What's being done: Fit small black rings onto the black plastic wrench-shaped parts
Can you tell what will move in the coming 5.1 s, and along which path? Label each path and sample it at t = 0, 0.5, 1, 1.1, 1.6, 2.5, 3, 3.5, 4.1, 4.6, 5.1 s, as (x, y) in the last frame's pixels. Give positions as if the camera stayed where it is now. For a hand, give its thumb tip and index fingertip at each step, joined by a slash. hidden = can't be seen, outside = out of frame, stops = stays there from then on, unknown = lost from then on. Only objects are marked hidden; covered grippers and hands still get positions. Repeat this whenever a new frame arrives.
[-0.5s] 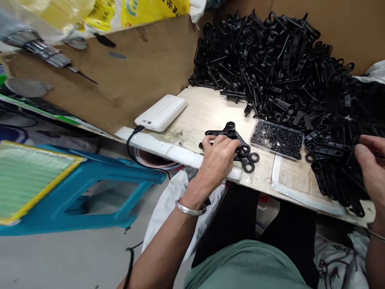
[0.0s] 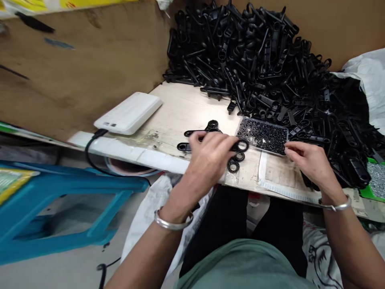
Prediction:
black plastic wrench-shaped part: (232, 145) (264, 172) (262, 172) (263, 172) (268, 173) (265, 175) stops
left hand: (234, 151)/(241, 143) (260, 178)/(264, 173) (256, 163)/(257, 165) (261, 165)/(260, 169) (263, 173)/(267, 179) (263, 174)/(272, 167) (267, 176)/(272, 169) (266, 172)/(270, 176) (263, 176)/(270, 174) stops
right hand: (287, 149)/(282, 145) (274, 144)/(271, 144) (282, 144)/(276, 145) (284, 149)/(279, 150) (283, 173)/(279, 173) (277, 175)/(274, 176) (277, 175)/(275, 176) (277, 176)/(274, 177) (277, 176)/(275, 176) (279, 181)/(276, 182) (273, 179)/(271, 183)

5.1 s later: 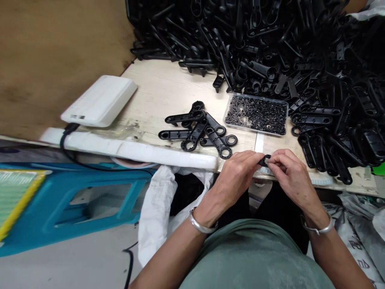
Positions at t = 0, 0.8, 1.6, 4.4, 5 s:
black plastic wrench-shaped part: (262, 161) (268, 159) (261, 157) (254, 164) (254, 164)
left hand: (258, 162)/(266, 160) (266, 163)/(270, 158) (257, 155)/(259, 151) (263, 152)/(254, 144) (269, 174)/(263, 165)
right hand: (271, 163)/(268, 167) (285, 158)/(285, 157) (285, 156)/(278, 158) unknown

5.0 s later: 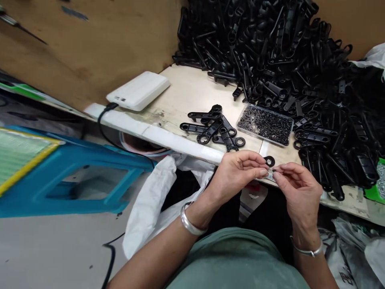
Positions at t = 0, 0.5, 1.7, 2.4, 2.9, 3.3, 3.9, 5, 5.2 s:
left hand: (270, 173)/(265, 165) (268, 173)/(264, 167) (259, 180)/(266, 182) (256, 169)/(260, 169) (253, 168)/(261, 167) (256, 170)/(265, 169) (258, 171)/(265, 167) (256, 170)/(266, 168) (255, 169)/(265, 168)
right hand: (274, 174)/(279, 168) (272, 174)/(275, 169) (267, 181)/(262, 184) (276, 167)/(271, 170) (268, 168)/(268, 174) (270, 166)/(266, 171) (268, 164)/(270, 172) (269, 164)/(266, 167) (269, 167)/(265, 166)

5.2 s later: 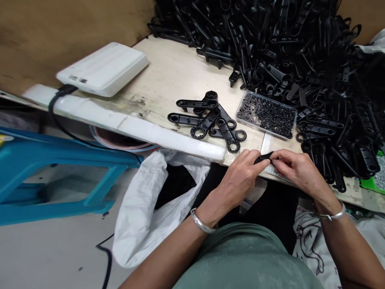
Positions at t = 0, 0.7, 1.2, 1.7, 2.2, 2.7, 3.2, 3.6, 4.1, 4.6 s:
black plastic wrench-shaped part: (262, 158) (265, 158) (266, 159) (267, 155) (274, 154) (269, 161) (273, 164) stops
left hand: (260, 165)/(269, 164) (262, 164)/(267, 162) (262, 164)/(268, 160) (262, 160)/(267, 154) (265, 153)/(267, 155) (254, 165)/(262, 165) (268, 147)/(264, 153) (279, 160)/(281, 160) (274, 171)/(276, 169) (271, 170)/(276, 170)
right hand: (274, 162)/(269, 161) (270, 162)/(270, 162) (273, 162)/(272, 164) (284, 159)/(283, 164) (291, 158)/(286, 156) (287, 160)/(282, 158) (283, 160)/(279, 160) (290, 162)/(287, 162) (281, 170)/(279, 171) (280, 172)/(276, 173)

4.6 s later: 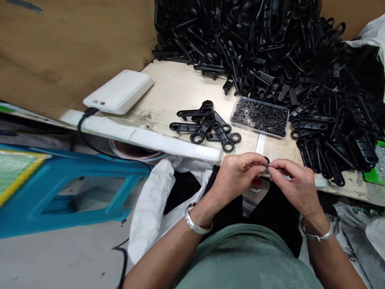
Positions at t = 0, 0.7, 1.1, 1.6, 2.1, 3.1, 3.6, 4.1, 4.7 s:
left hand: (263, 167)/(268, 167) (265, 169)/(270, 168) (264, 167)/(273, 166) (253, 165)/(262, 160) (260, 163)/(267, 156) (261, 164)/(266, 155) (262, 165)/(266, 156) (261, 164)/(267, 156) (260, 165)/(263, 154)
right hand: (272, 168)/(268, 169) (273, 168)/(267, 170) (275, 167)/(267, 171) (280, 166)/(277, 170) (282, 165)/(277, 169) (271, 164)/(271, 170) (273, 161)/(274, 170) (272, 161)/(272, 168) (273, 160)/(270, 159)

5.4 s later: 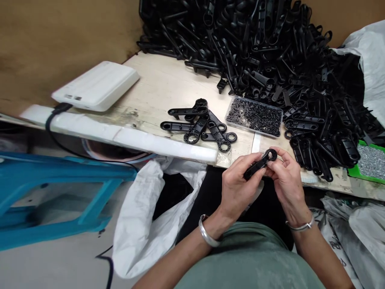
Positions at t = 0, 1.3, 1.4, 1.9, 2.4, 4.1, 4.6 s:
black plastic wrench-shaped part: (260, 165) (259, 162) (258, 162) (297, 152) (326, 78) hidden hidden
left hand: (262, 168)/(262, 155) (260, 165)/(262, 155) (259, 164)/(261, 155) (258, 159)/(260, 149) (219, 151)/(225, 146) (221, 154)/(224, 159) unknown
right hand: (267, 160)/(272, 149) (268, 159)/(266, 150) (272, 155)/(267, 149) (307, 140)/(301, 128) (325, 93)/(323, 90) unknown

